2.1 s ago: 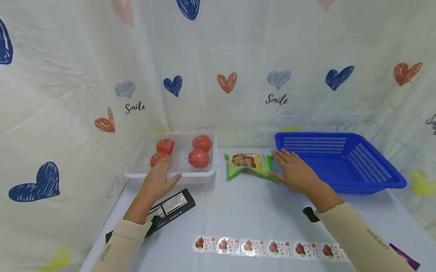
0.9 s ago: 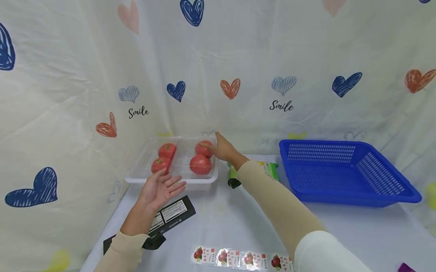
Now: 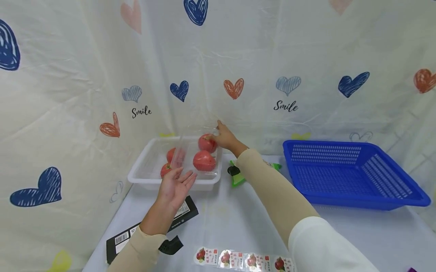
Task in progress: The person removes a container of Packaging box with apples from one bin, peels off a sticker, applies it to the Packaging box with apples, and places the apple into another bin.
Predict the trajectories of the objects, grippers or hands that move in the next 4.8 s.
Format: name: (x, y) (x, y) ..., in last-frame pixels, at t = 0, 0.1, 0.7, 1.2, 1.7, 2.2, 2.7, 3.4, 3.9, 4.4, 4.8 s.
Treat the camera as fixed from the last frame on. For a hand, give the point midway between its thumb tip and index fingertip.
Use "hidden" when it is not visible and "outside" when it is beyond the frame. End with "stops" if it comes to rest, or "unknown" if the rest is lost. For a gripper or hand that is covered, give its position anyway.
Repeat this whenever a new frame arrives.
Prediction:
clear plastic box with two apples: (202, 151) (201, 151) (205, 150) (209, 151) (215, 156) (225, 161) (231, 166) (243, 177) (250, 186) (256, 200) (258, 209)
left hand: (185, 168) (184, 168) (184, 164) (183, 164) (191, 160) (200, 159) (205, 157) (217, 164) (224, 170) (228, 183) (230, 189)
right hand: (219, 128) (219, 127) (226, 121) (237, 126) (247, 135) (260, 143) (268, 153) (284, 171) (294, 180) (303, 196) (304, 208)

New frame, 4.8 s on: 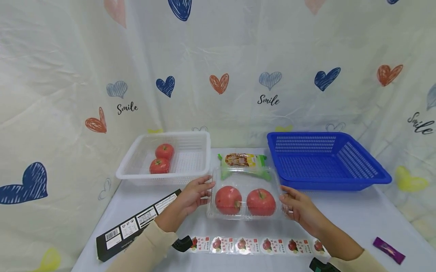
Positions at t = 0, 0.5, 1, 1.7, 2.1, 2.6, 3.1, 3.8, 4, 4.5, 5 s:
strip of fruit stickers: (262, 246) (262, 246) (262, 246) (262, 246) (262, 246) (262, 246) (262, 243) (278, 240) (287, 240) (289, 239) (293, 237)
white fruit label sticker: (200, 244) (200, 244) (200, 244) (200, 244) (200, 244) (200, 244) (198, 242) (216, 231) (219, 229) (223, 227) (220, 228)
left hand: (219, 180) (220, 185) (221, 185) (221, 183) (212, 202) (202, 242) (200, 244) (217, 233) (225, 233) (225, 231) (221, 232)
right hand: (287, 192) (285, 195) (284, 196) (283, 193) (288, 196) (280, 203) (273, 210) (239, 228) (227, 235) (227, 231) (225, 231)

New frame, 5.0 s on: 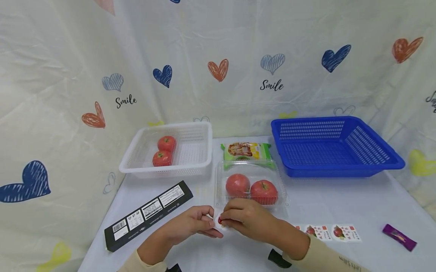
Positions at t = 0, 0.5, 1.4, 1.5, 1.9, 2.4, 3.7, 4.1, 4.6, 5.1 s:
strip of fruit stickers: (296, 230) (302, 232) (265, 244) (265, 244) (265, 243) (269, 242) stops
white fruit label sticker: (222, 221) (222, 226) (218, 231) (218, 231) (220, 231) (228, 231) (238, 215) (245, 201) (248, 187) (248, 180)
left hand: (224, 225) (220, 228) (220, 231) (220, 232) (215, 233) (211, 239) (216, 205) (224, 185) stops
right hand: (227, 224) (225, 224) (220, 234) (221, 233) (225, 234) (231, 229) (252, 210) (254, 197) (253, 178) (253, 171)

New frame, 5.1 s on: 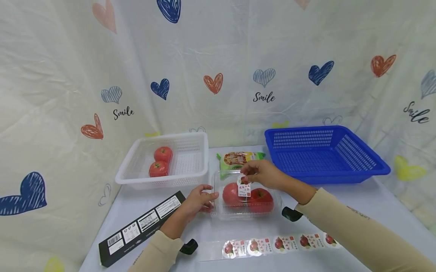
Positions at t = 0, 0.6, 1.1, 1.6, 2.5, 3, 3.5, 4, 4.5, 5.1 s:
right hand: (249, 178) (249, 180) (249, 181) (249, 182) (249, 183) (247, 182) (248, 186) (251, 191) (257, 194) (258, 187)

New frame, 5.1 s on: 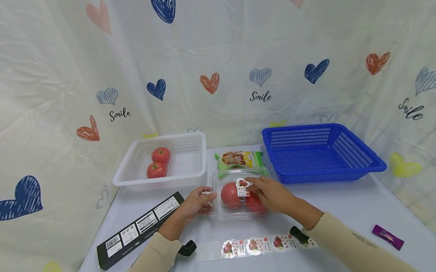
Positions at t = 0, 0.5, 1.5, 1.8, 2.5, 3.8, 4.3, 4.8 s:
clear plastic box with two apples: (245, 195) (245, 195) (245, 195) (245, 195) (244, 195) (243, 200) (246, 201) (249, 203)
left hand: (220, 193) (220, 193) (220, 193) (219, 192) (219, 176) (214, 183) (216, 185) (217, 195)
right hand: (256, 186) (251, 183) (257, 197) (264, 198) (280, 195) (281, 199) (285, 194) (288, 187)

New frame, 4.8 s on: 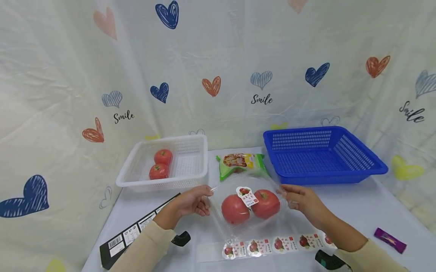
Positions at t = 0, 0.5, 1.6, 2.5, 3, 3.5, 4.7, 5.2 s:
clear plastic box with two apples: (249, 204) (248, 205) (242, 193) (265, 187) (283, 174) (300, 156) (340, 142) hidden
white fruit label sticker: (247, 196) (247, 195) (244, 183) (262, 174) (277, 162) (296, 144) (339, 133) hidden
left hand: (218, 196) (218, 204) (223, 214) (241, 207) (262, 187) (277, 173) (287, 167) (287, 168)
right hand: (288, 189) (291, 178) (265, 192) (290, 175) (307, 160) (326, 143) (374, 132) unknown

